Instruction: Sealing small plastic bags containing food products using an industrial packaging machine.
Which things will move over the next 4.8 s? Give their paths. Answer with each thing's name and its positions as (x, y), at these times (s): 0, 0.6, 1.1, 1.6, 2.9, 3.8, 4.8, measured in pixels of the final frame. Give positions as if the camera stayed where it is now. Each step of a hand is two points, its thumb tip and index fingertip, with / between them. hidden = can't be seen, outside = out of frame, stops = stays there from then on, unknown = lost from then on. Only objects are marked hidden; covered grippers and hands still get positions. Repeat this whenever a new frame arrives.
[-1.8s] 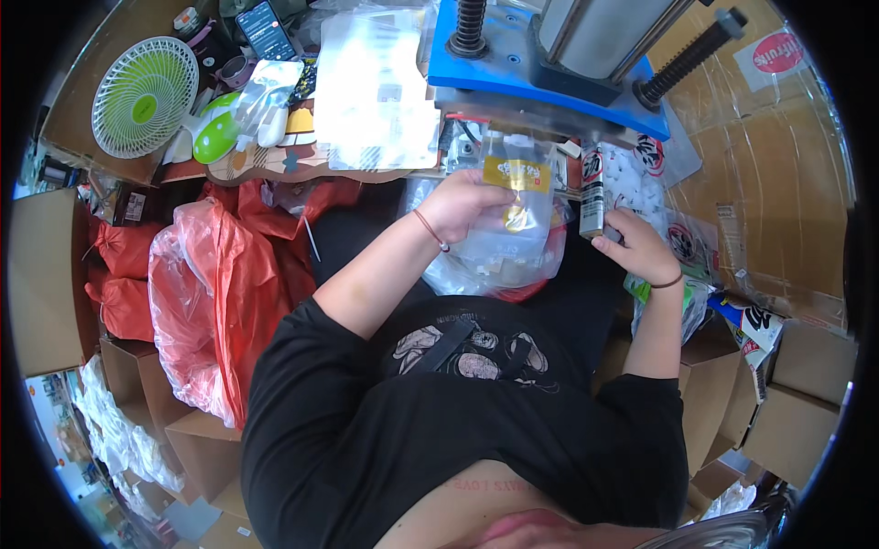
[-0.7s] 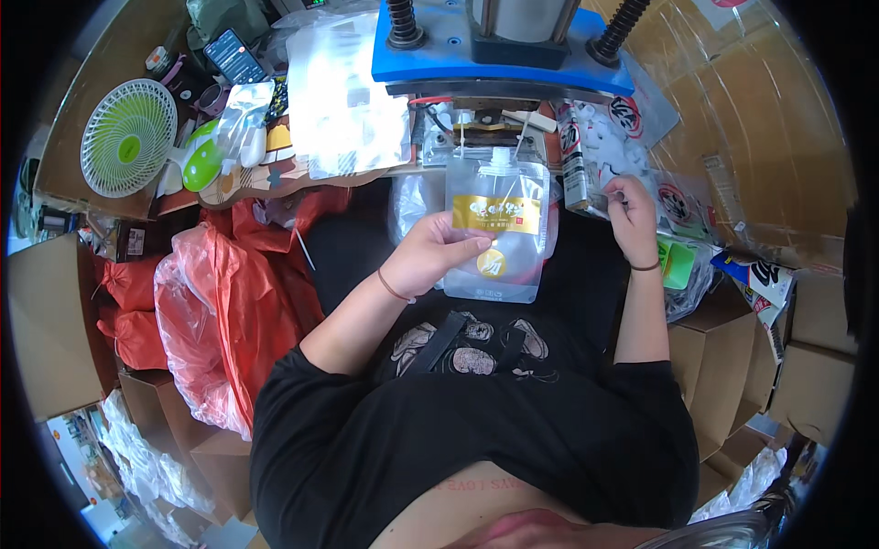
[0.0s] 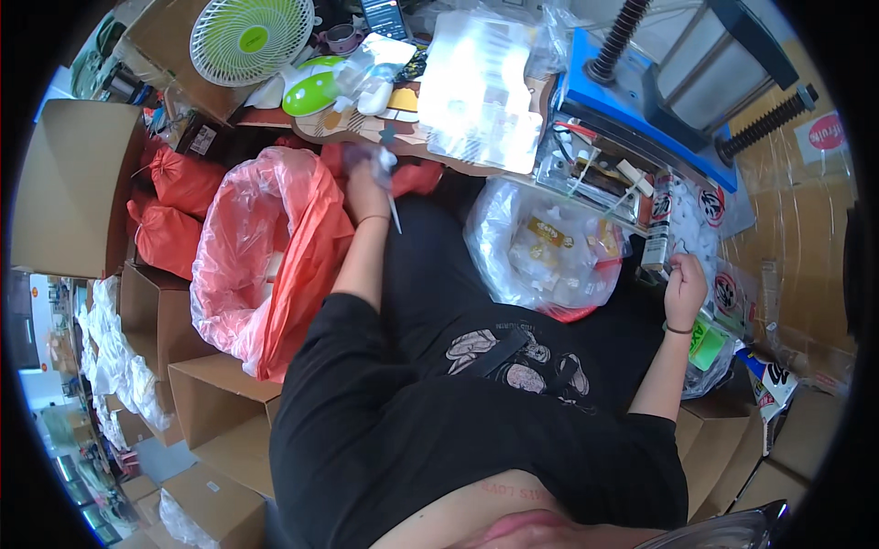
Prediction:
clear silvery plastic pouch: (371, 69) (367, 72) (464, 206) hidden hidden hidden hidden
left hand: (373, 170)/(370, 162) (359, 105)/(322, 91) (470, 220)/(465, 212) (405, 317)/(405, 303) (420, 277)/(419, 271) (384, 325)/(388, 322) (484, 183)/(496, 157)
right hand: (680, 269)/(675, 262) (680, 270)/(676, 263) (678, 264)/(675, 259) (674, 254)/(670, 249) (672, 291)/(670, 285) (673, 262)/(670, 253) (678, 265)/(689, 252)

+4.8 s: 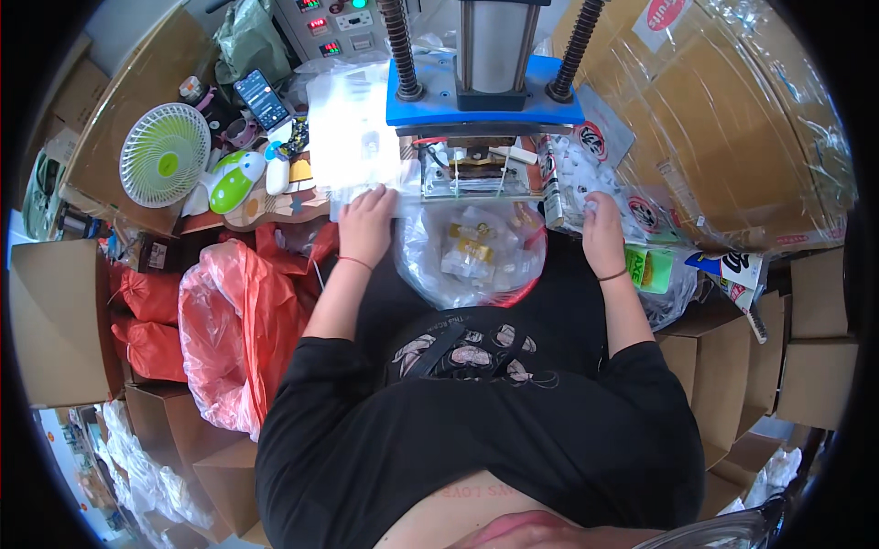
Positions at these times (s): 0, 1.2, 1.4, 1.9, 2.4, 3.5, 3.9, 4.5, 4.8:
clear pouch with gold label: (374, 172) (486, 227) (485, 206) (486, 210) hidden hidden hidden hidden hidden
clear pouch with gold label: hidden hidden hidden (379, 195) (492, 248) (481, 209) hidden hidden hidden
clear pouch with gold label: hidden hidden hidden hidden hidden (432, 207) (482, 234) (466, 199) (466, 199)
clear pouch with gold label: hidden hidden hidden hidden hidden hidden hidden (362, 142) (381, 191)
white plastic spout: (591, 209) (482, 171) hidden hidden hidden hidden hidden hidden hidden
white plastic spout: hidden hidden (575, 194) (580, 191) (504, 194) hidden hidden hidden hidden
left hand: (388, 213)/(389, 187) (486, 230)/(494, 222) (482, 206)/(488, 200) (386, 198)/(379, 187) (490, 249)/(494, 253) (421, 218)/(422, 216) (497, 247)/(504, 246) (397, 166)/(376, 154) (380, 197)/(381, 197)
right hand: (589, 210)/(594, 193) (584, 208)/(582, 193) (575, 202)/(575, 188) (573, 196)/(575, 187) (509, 189)/(504, 183) (522, 200)/(520, 196) (511, 194)/(505, 188) (579, 201)/(578, 181) (586, 193)/(587, 178)

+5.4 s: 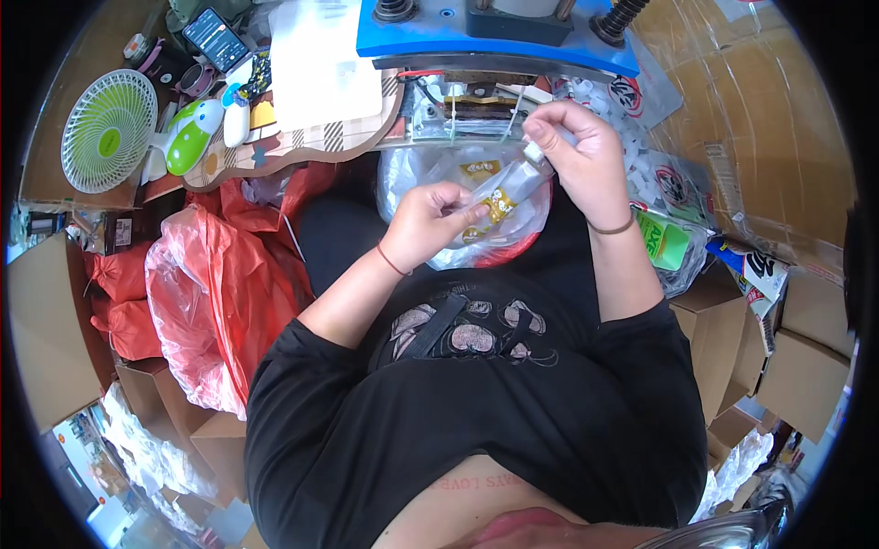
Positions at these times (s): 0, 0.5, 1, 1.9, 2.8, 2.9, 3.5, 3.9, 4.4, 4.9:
clear pouch with gold label: (494, 200) (516, 235) (531, 240) (485, 161) hidden hidden hidden hidden hidden hidden
clear pouch with gold label: hidden hidden hidden (366, 115) (522, 223) (522, 223) (505, 220) (491, 159) (486, 163) hidden
clear pouch with gold label: hidden hidden hidden hidden hidden hidden hidden hidden (375, 130) (490, 196)
white plastic spout: (534, 151) (546, 166) (556, 170) hidden hidden hidden hidden hidden hidden hidden
white plastic spout: hidden hidden hidden (593, 152) (541, 174) (542, 173) (521, 159) hidden hidden hidden
white plastic spout: hidden hidden hidden hidden hidden hidden hidden hidden (617, 150) (501, 129)
left hand: (484, 211)/(474, 216) (505, 229)/(508, 241) (514, 238)/(523, 236) (361, 140)/(360, 110) (513, 236)/(520, 242) (512, 240)/(519, 243) (496, 240)/(505, 233) (486, 169)/(493, 165) (371, 143)/(360, 119) (475, 207)/(478, 204)
right hand: (526, 127)/(526, 124) (548, 161)/(546, 145) (569, 169)/(563, 142) (584, 153)/(585, 146) (541, 177)/(535, 159) (548, 173)/(543, 148) (593, 150)/(588, 127) (589, 143)/(589, 124) (609, 145)/(619, 136) (525, 134)/(522, 128)

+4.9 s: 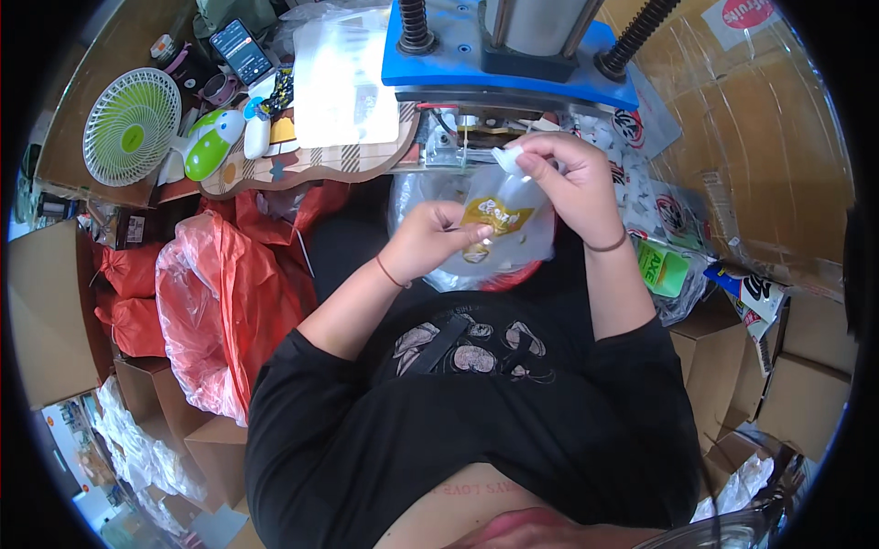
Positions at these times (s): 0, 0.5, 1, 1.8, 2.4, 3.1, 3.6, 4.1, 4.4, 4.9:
clear pouch with gold label: (497, 224) (502, 203) (492, 193) hidden hidden hidden hidden hidden hidden hidden
clear pouch with gold label: hidden hidden (388, 149) (516, 254) (493, 193) hidden hidden hidden hidden hidden
clear pouch with gold label: hidden hidden hidden hidden (387, 106) (479, 218) (503, 197) (493, 190) (493, 190) hidden
clear pouch with gold label: hidden hidden hidden hidden hidden hidden hidden (380, 144) (439, 191) (522, 248)
white plastic spout: (510, 161) (504, 136) hidden hidden hidden hidden hidden hidden hidden hidden
white plastic spout: hidden hidden (589, 177) (533, 199) hidden hidden hidden hidden hidden hidden
white plastic spout: hidden hidden hidden hidden (603, 211) (505, 166) (503, 136) hidden hidden hidden
white plastic spout: hidden hidden hidden hidden hidden hidden hidden (608, 182) (518, 196) (554, 180)
left hand: (483, 233)/(485, 231) (501, 209)/(509, 211) (386, 172)/(385, 137) (515, 251)/(521, 250) (423, 130)/(402, 115) (469, 222)/(468, 217) (500, 199)/(505, 194) (381, 148)/(363, 129) (430, 196)/(427, 194) (516, 241)/(515, 248)
right hand: (531, 165)/(528, 160) (608, 177)/(615, 153) (589, 189)/(590, 181) (530, 194)/(526, 182) (591, 224)/(598, 205) (521, 174)/(517, 170) (605, 169)/(604, 159) (604, 186)/(599, 182) (528, 192)/(523, 182) (558, 174)/(553, 169)

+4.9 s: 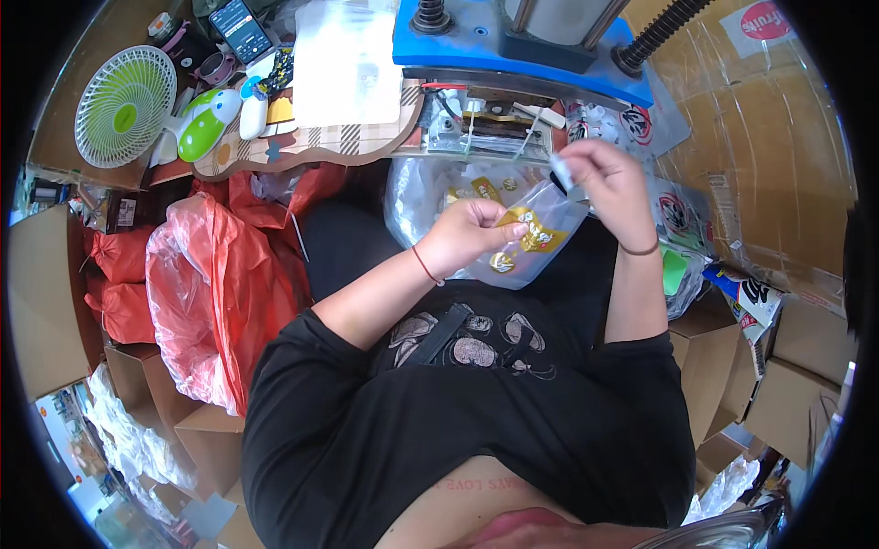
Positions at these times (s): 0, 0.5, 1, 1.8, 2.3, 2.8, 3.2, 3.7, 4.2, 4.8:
clear pouch with gold label: (525, 237) (520, 229) (494, 177) hidden hidden hidden hidden hidden hidden hidden
clear pouch with gold label: hidden hidden (349, 79) (516, 242) (495, 174) (494, 178) (494, 178) hidden hidden hidden
clear pouch with gold label: hidden hidden hidden hidden (352, 75) (416, 146) (354, 214) (365, 220) (373, 213) (496, 224)
white plastic spout: (560, 170) (541, 167) hidden hidden hidden hidden hidden hidden hidden hidden
white plastic spout: hidden hidden (571, 191) (540, 187) hidden hidden hidden hidden hidden hidden
left hand: (518, 230)/(517, 237) (518, 228)/(526, 226) (376, 108)/(353, 81) (508, 231)/(512, 229) (474, 151)/(463, 142) (392, 160)/(392, 148) (342, 208)/(356, 199) (361, 226)/(371, 208) (364, 211)/(379, 199) (490, 231)/(483, 234)
right hand: (565, 164)/(560, 159) (603, 172)/(594, 162) (558, 205)/(558, 185) (543, 174)/(539, 163) (597, 176)/(596, 158) (579, 169)/(581, 158) (513, 257)/(506, 246) (492, 248)/(482, 237) (496, 238)/(495, 235) (545, 193)/(549, 179)

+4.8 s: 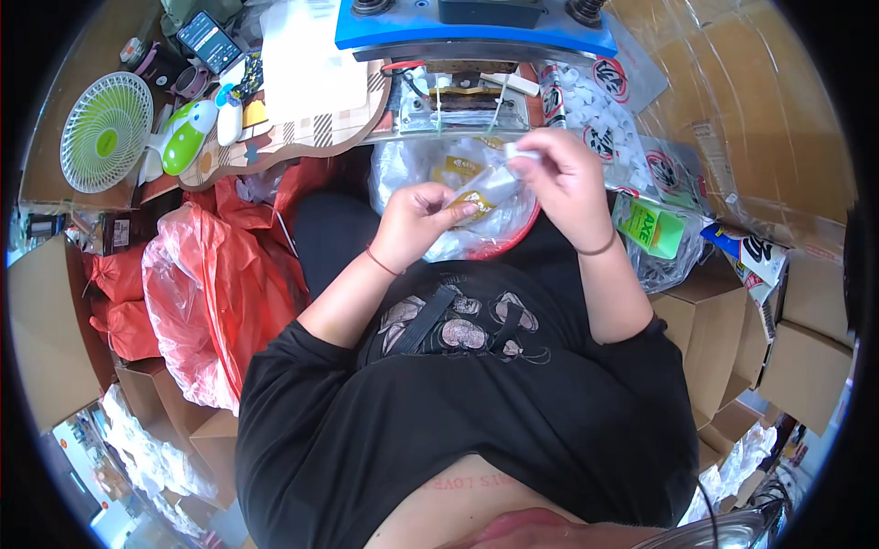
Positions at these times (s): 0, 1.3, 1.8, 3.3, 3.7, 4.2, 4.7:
clear pouch with gold label: (478, 200) (476, 155) hidden hidden hidden hidden hidden
clear pouch with gold label: hidden (360, 139) (473, 191) hidden hidden hidden hidden
clear pouch with gold label: hidden hidden hidden (486, 204) (505, 205) (469, 153) (469, 153)
clear pouch with gold label: hidden hidden hidden hidden hidden (316, 67) (416, 156)
white plastic spout: hidden hidden hidden (519, 117) (522, 138) hidden hidden
white plastic spout: hidden hidden hidden hidden hidden (589, 173) (500, 164)
left hand: (471, 208)/(465, 211) (366, 144)/(355, 121) (471, 198)/(477, 193) (476, 193)/(478, 202) (495, 207)/(503, 206) (364, 90)/(329, 66) (407, 167)/(410, 174)
right hand: (519, 161)/(521, 146) (601, 139)/(603, 125) (511, 132)/(499, 118) (511, 115)/(506, 111) (541, 134)/(537, 124) (585, 186)/(581, 165) (514, 163)/(509, 150)

